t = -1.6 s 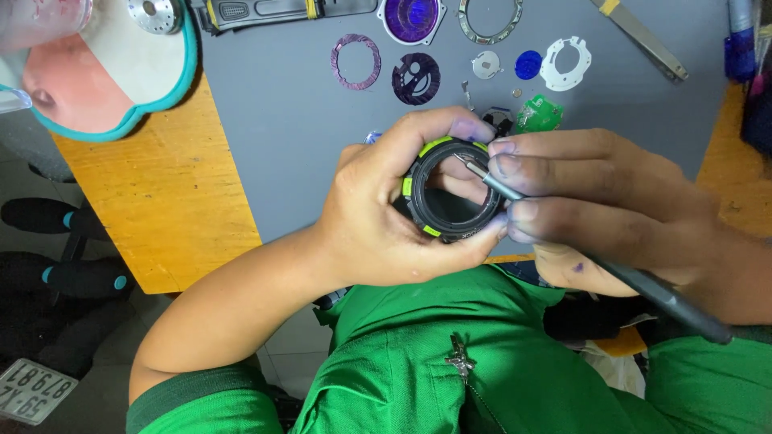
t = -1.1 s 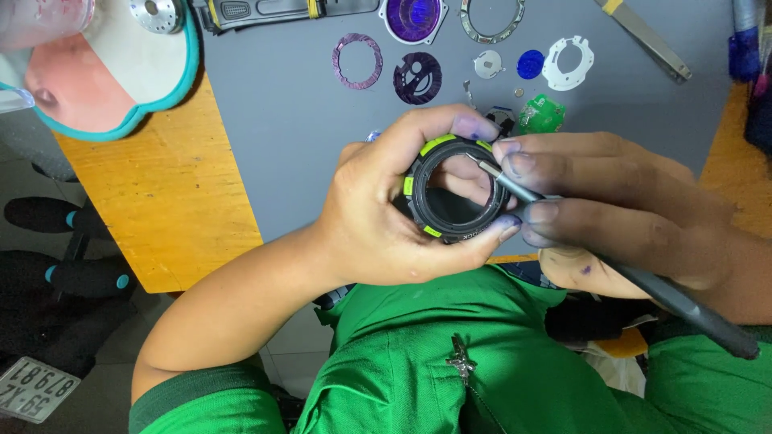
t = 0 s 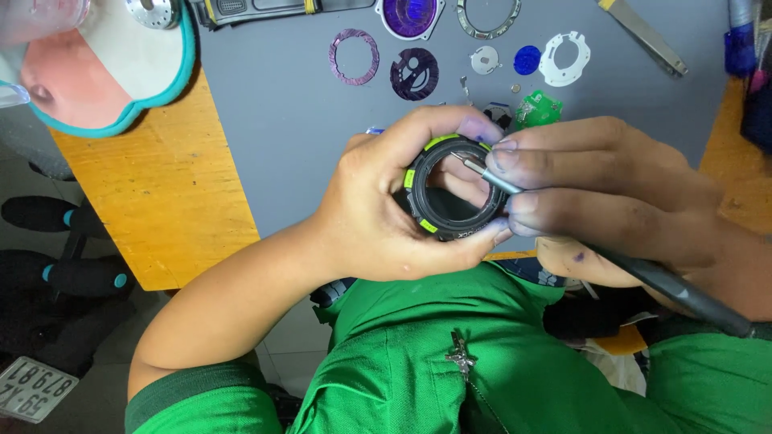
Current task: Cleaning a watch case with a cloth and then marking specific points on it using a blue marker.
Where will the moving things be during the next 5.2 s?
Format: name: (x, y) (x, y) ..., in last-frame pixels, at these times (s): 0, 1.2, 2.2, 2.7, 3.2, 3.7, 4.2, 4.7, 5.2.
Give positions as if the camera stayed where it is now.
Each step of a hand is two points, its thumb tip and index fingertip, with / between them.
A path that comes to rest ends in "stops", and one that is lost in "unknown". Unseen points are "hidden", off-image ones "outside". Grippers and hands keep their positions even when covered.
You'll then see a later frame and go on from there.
black and lime watch case: (456, 187) (457, 187) (459, 193) (464, 190) (470, 198) (472, 200) (471, 195) (472, 184) (473, 191)
black craft knife with silver collar: (603, 245) (621, 243) (614, 254) (626, 245) (623, 231) (617, 240) (613, 244) (617, 261) (618, 264)
left hand: (505, 227)/(484, 126) (506, 232)/(488, 131) (508, 246)/(498, 137) (512, 243)/(499, 135) (509, 248)/(508, 143) (510, 251)/(512, 146) (513, 242)/(507, 139) (517, 226)/(502, 126) (520, 236)/(504, 131)
right hand: (543, 236)/(526, 200) (547, 223)/(536, 200) (534, 244)/(544, 214) (528, 221)/(553, 196) (529, 200)/(531, 195) (540, 232)/(538, 203) (534, 227)/(531, 206) (523, 215)/(538, 199) (526, 236)/(538, 210)

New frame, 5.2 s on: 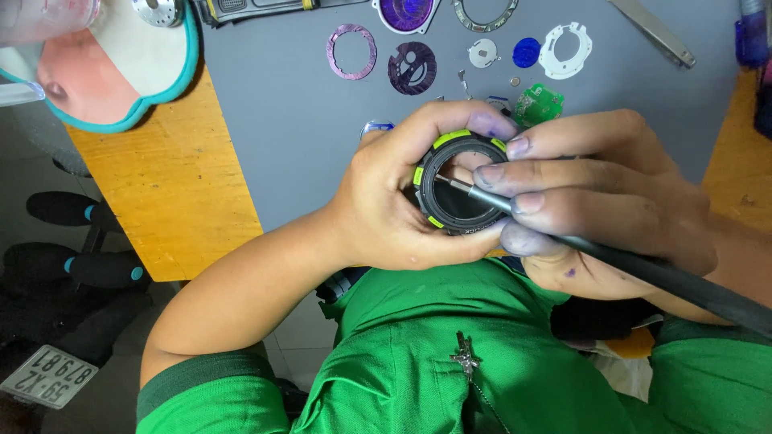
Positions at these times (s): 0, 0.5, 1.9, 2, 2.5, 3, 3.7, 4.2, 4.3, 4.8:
black craft knife with silver collar: (606, 253) (606, 247) (602, 250) (601, 250) (604, 251) (599, 232) (606, 252) stops
left hand: (511, 227)/(494, 121) (505, 229)/(495, 122) (508, 230)/(494, 121) (508, 230)/(494, 121) (502, 235)/(493, 120) (508, 241)/(501, 124) stops
right hand: (515, 225)/(526, 200) (524, 213)/(528, 193) (519, 227)/(525, 193) (519, 222)/(525, 194) (526, 248)/(523, 200) (517, 219)/(524, 200) (532, 229)/(528, 206) (523, 229)/(528, 206) (528, 233)/(529, 208) (521, 229)/(529, 206)

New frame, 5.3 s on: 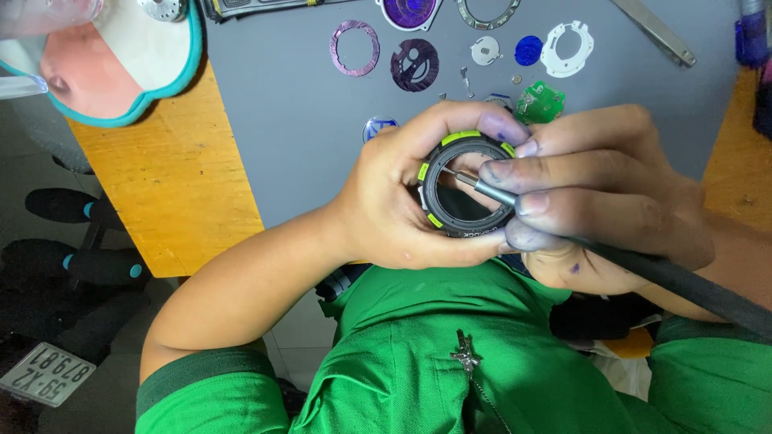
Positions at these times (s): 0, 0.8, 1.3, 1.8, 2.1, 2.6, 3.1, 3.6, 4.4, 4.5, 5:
black craft knife with silver collar: (609, 252) (600, 276) (628, 242) (621, 207) (616, 203) (614, 214) (613, 210) (610, 210) (604, 232) (604, 236) (612, 225)
left hand: (507, 240)/(507, 126) (500, 248)/(513, 132) (477, 255)/(530, 137) (465, 256)/(518, 155) (469, 255)/(520, 162) (471, 254)/(525, 164) (472, 258)/(522, 168) (470, 261)/(524, 168) (477, 269)/(524, 173) (478, 267)/(520, 174) (477, 275)/(518, 171)
right hand: (522, 222)/(532, 203) (524, 245)/(522, 220) (540, 229)/(567, 208) (542, 202)/(559, 183) (536, 204)/(549, 180) (537, 201)/(548, 184) (548, 200)/(559, 192) (543, 200)/(557, 191) (530, 225)/(548, 201) (528, 240)/(543, 196) (546, 223)/(551, 203)

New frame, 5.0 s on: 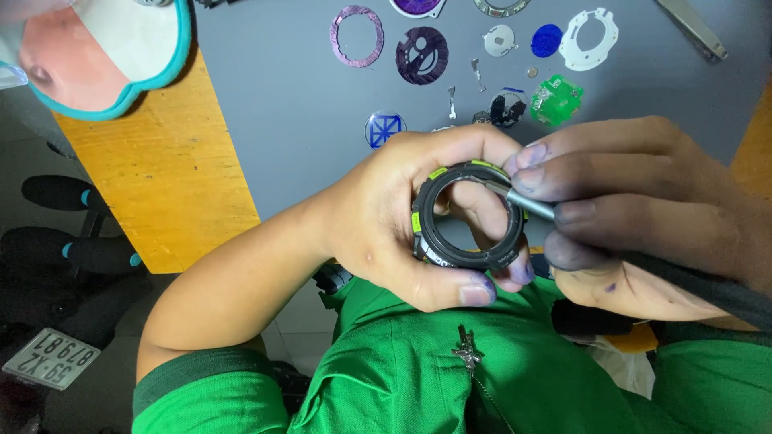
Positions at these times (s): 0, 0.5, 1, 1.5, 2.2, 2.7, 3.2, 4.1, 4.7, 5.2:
black and lime watch case: (468, 216) (466, 216) (464, 219) (458, 217) (458, 222) (462, 220) (461, 221) (454, 235) stops
black craft knife with silver collar: (630, 251) (626, 254) (620, 267) (616, 250) (615, 241) (618, 257) (617, 255) (619, 256) (620, 263) (621, 272)
left hand: (483, 303)/(530, 190) (479, 302)/(528, 192) (482, 304)/(521, 200) (480, 298)/(514, 203) (483, 301)/(513, 212) (479, 302)/(519, 206) (478, 301)/(518, 206) (471, 315)/(492, 235) (473, 312)/(501, 230) (474, 306)/(488, 233)
right hand: (558, 244)/(564, 222) (552, 252)/(566, 229) (550, 282)/(548, 228) (566, 293)/(537, 222) (548, 266)/(536, 218) (561, 290)/(546, 224) (569, 295)/(550, 227) (562, 282)/(533, 232) (582, 295)/(544, 239) (544, 285)/(530, 234)

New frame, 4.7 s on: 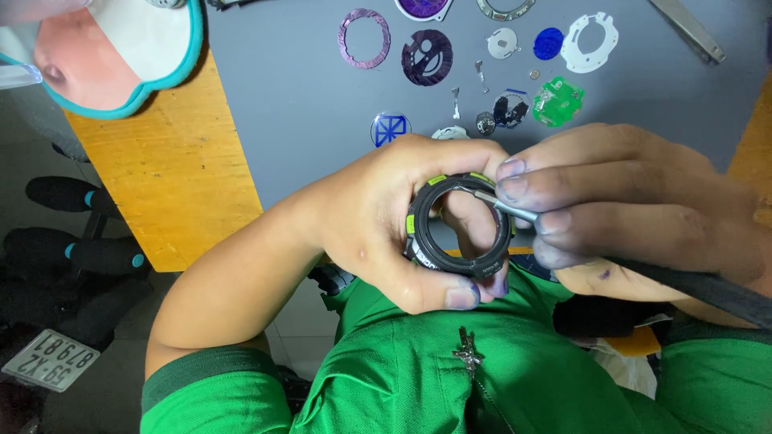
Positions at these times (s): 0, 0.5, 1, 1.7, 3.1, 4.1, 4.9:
black and lime watch case: (460, 227) (458, 226) (457, 227) (456, 223) (463, 225) (468, 151) (496, 131)
black craft knife with silver collar: (621, 257) (624, 265) (631, 267) (633, 259) (645, 257) hidden (748, 158)
left hand: (478, 304)/(505, 224) (479, 298)/(492, 227) (481, 309)/(497, 234) (478, 300)/(505, 228) (480, 305)/(506, 235) (465, 181)/(494, 74) (480, 188)/(477, 21)
right hand: (584, 289)/(547, 233) (547, 279)/(533, 228) (549, 258)/(542, 225) (550, 254)/(540, 222) (560, 255)/(554, 222) (688, 259)/(655, 195) (665, 168)/(646, 93)

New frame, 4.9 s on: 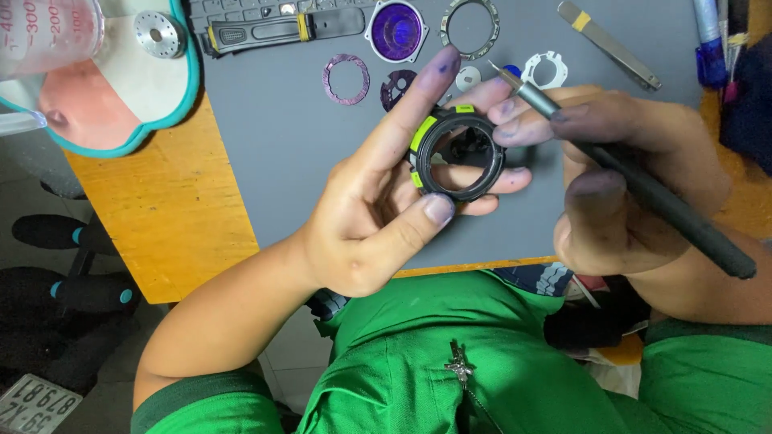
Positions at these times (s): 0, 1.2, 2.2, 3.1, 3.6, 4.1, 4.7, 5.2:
black and lime watch case: (457, 156) (447, 182) (406, 131) (451, 168) (412, 131) (395, 129) (411, 155) (414, 159)
black craft knife with silver collar: (625, 169) (652, 220) (716, 270) stops
black brush with pink bristles: (738, 42) (738, 42) outside (560, 243) (674, 261) hidden hidden hidden
blue marker: (708, 30) (708, 30) (708, 30) (708, 30) (708, 30) (708, 30) (763, 11) hidden
left hand: (447, 204)/(436, 69) (468, 218)/(461, 126) (370, 149)/(385, 32) (415, 206)/(439, 94) (382, 176)/(390, 50) (331, 105)/(412, 39) (351, 128)/(437, 74) (362, 123)/(450, 88)
right hand: (591, 180)/(574, 121) (657, 179)/(618, 177) outside (564, 251)/(597, 231) (652, 261)/(688, 213) (714, 36)/(759, 47) (763, 26)/(769, 52) outside/(737, 38)

